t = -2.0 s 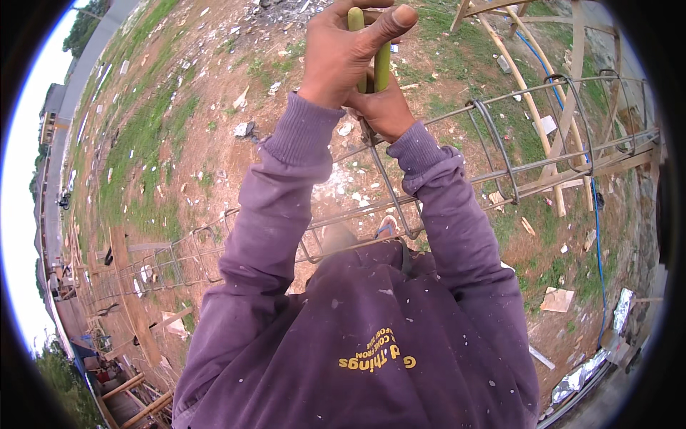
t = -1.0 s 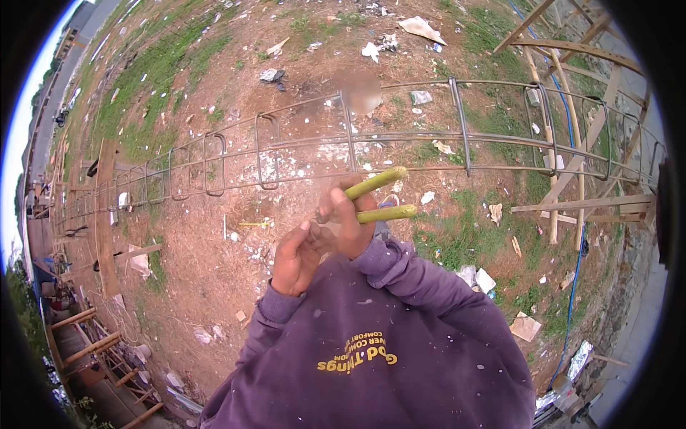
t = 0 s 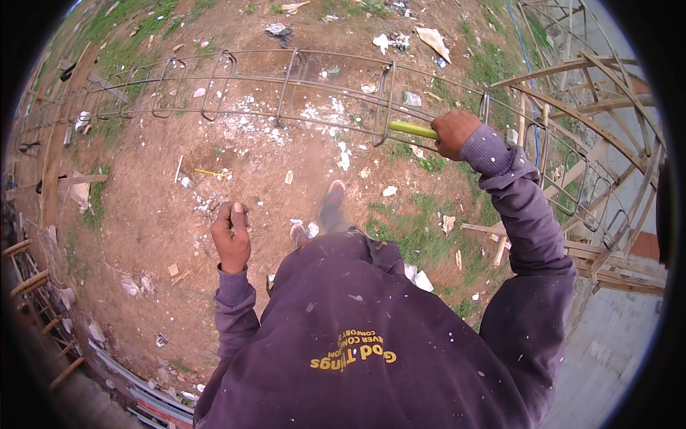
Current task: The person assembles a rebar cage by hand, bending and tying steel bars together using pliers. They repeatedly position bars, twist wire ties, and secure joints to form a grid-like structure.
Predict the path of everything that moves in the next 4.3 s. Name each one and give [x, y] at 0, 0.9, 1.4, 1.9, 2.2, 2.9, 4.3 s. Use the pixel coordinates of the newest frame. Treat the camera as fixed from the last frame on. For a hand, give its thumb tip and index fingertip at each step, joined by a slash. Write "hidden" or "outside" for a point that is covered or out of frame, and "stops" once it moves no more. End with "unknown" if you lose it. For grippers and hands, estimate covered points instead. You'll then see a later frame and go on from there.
pliers with yellow-green handles: [431, 134] [367, 129] [373, 131] stops
thin tie wire: hidden [330, 112] [315, 69] [299, 77] [298, 82] [300, 87] [377, 79]
left hand: [237, 205]/[244, 214] [310, 112]/[322, 109] [291, 57]/[303, 58] [291, 59]/[302, 69] [301, 64]/[303, 61] [292, 72]/[292, 77] [380, 73]/[376, 78]
right hand: [442, 145]/[442, 135] [348, 125]/[345, 106] [324, 77]/[348, 63] [304, 87]/[309, 84] [298, 99]/[299, 98] [310, 95]/[312, 97] [379, 81]/[382, 78]

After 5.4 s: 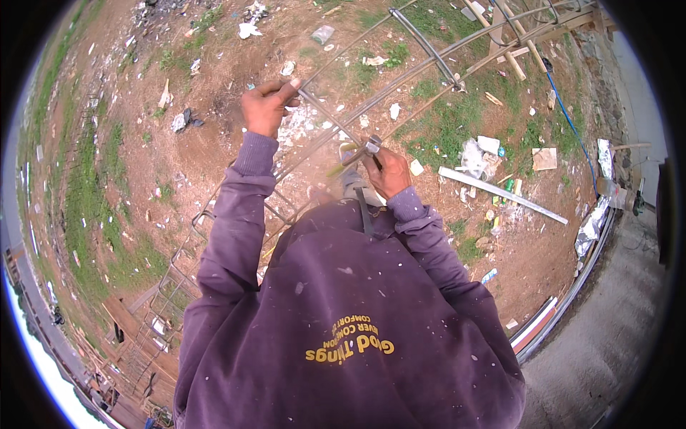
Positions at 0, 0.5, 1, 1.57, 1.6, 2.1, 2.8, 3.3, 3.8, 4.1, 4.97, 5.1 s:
thin tie wire: [297, 88] [301, 83] [309, 89] [310, 80] [311, 78] [305, 76] [314, 78] [324, 82] [328, 84] [320, 92] [323, 83] [322, 83]
left hand: [297, 83]/[291, 85] [303, 78]/[293, 83] [306, 83]/[301, 86] [312, 83]/[309, 89] [312, 83]/[308, 89] [308, 85]/[304, 91] [314, 84]/[308, 89] [314, 81]/[312, 85] [319, 84]/[313, 87] [332, 98]/[321, 82] [322, 89]/[318, 86] [323, 90]/[320, 88]
right hand: [362, 159]/[368, 150] [368, 156]/[369, 151] [341, 123]/[332, 112] [312, 74]/[316, 70] [312, 71]/[318, 67] [302, 69]/[309, 65] [314, 74]/[317, 71] [342, 97]/[348, 88] [343, 87]/[340, 82] [331, 95]/[329, 88] [338, 77]/[323, 72] [337, 81]/[323, 75]

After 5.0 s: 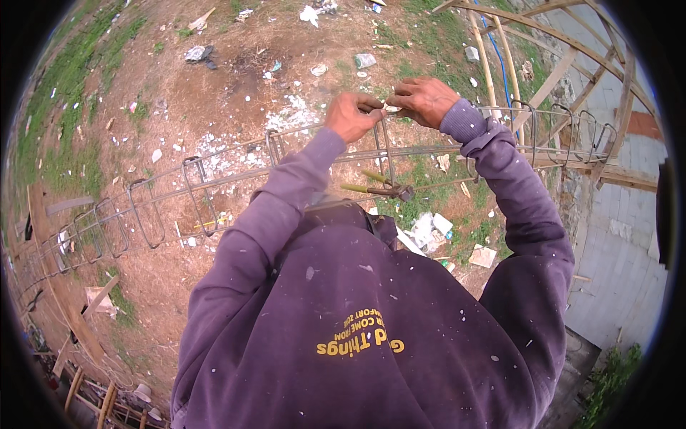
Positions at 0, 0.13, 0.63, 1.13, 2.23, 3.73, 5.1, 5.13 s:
pliers with yellow-green handles: [382, 189] [382, 189] [382, 189] [407, 186] [428, 80] [435, 161] hidden hidden
left hand: [383, 113]/[375, 108] [382, 115]/[376, 110] [385, 118]/[376, 107] [382, 107]/[379, 105] [381, 122]/[373, 98] [486, 165]/[457, 146] [470, 34]/[443, 28] [470, 36]/[443, 30]
right hand: [401, 113]/[393, 102] [398, 115]/[392, 104] [381, 115]/[405, 93] [423, 192]/[428, 191] [423, 72]/[443, 58] [369, 109]/[390, 85] [370, 61]/[382, 57] [369, 63]/[384, 58]

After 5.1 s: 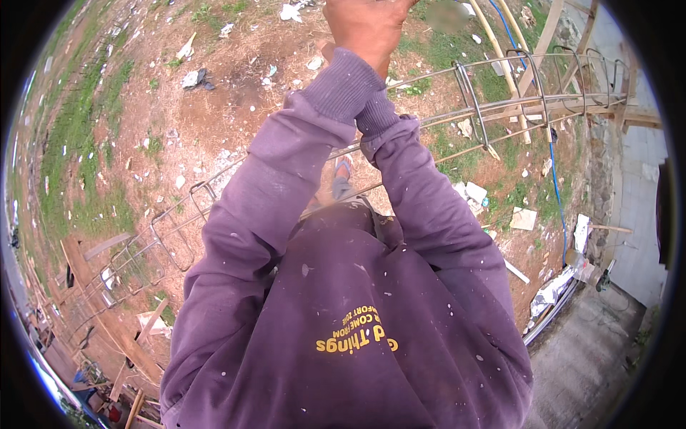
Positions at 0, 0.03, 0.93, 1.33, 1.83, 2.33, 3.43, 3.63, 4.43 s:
pliers with yellow-green handles: hidden hidden [352, 30] [358, 37] [368, 29] [367, 24] [436, 216] [467, 197] [505, 141]
left hand: outside outside outside outside outside outside [449, 80]/[433, 72] [450, 63]/[435, 71] [449, 79]/[437, 90]
right hand: [331, 43]/[345, 35] [332, 45]/[347, 36] [317, 31]/[331, 28] [324, 38]/[339, 36] [333, 40]/[339, 34] [346, 44]/[358, 28] [432, 225]/[435, 222] [463, 200]/[461, 192] [496, 146]/[493, 146]

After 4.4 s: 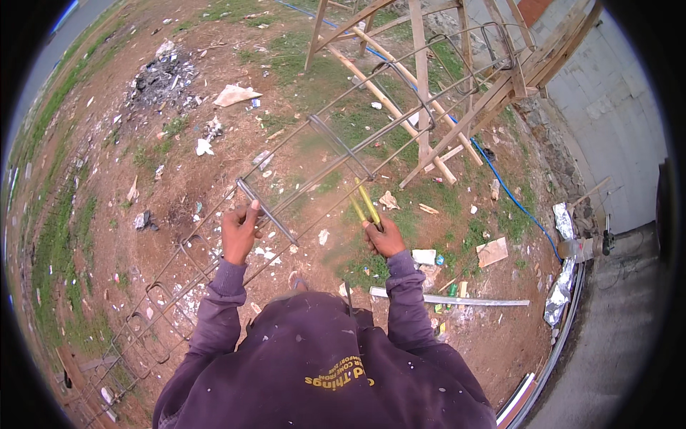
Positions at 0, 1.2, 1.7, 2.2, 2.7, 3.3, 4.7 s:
pliers with yellow-green handles: [371, 217] [504, 124] [488, 91] [463, 109] hidden hidden hidden
left hand: [255, 201]/[261, 212] [214, 231]/[219, 249] [218, 227]/[223, 241] [235, 214]/[232, 222] [286, 368]/[285, 368] outside outside
right hand: [360, 228]/[362, 228] [505, 145]/[504, 133] [499, 102]/[491, 95] [463, 92]/[458, 77] [320, 284]/[315, 273] [255, 380]/[251, 375] outside

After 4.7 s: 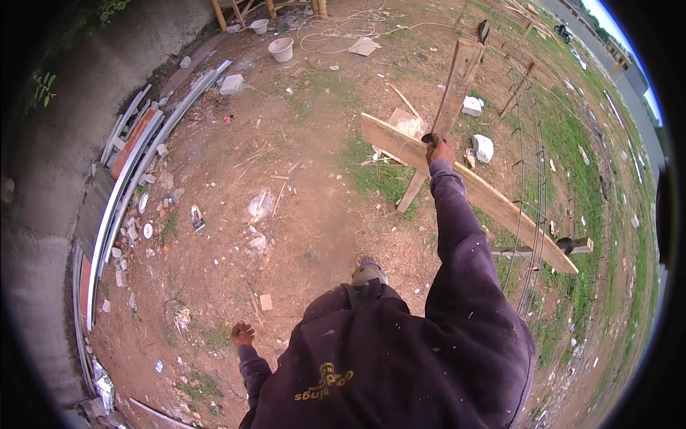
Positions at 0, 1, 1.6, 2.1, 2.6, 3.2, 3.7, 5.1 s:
thin tie wire: [431, 140] hidden outside outside outside outside hidden hidden
left hand: [240, 320]/[241, 320] [355, 370]/[359, 367] outside outside outside outside unknown
right hand: [430, 145]/[432, 137] [393, 116]/[406, 117] outside outside outside outside outside unknown

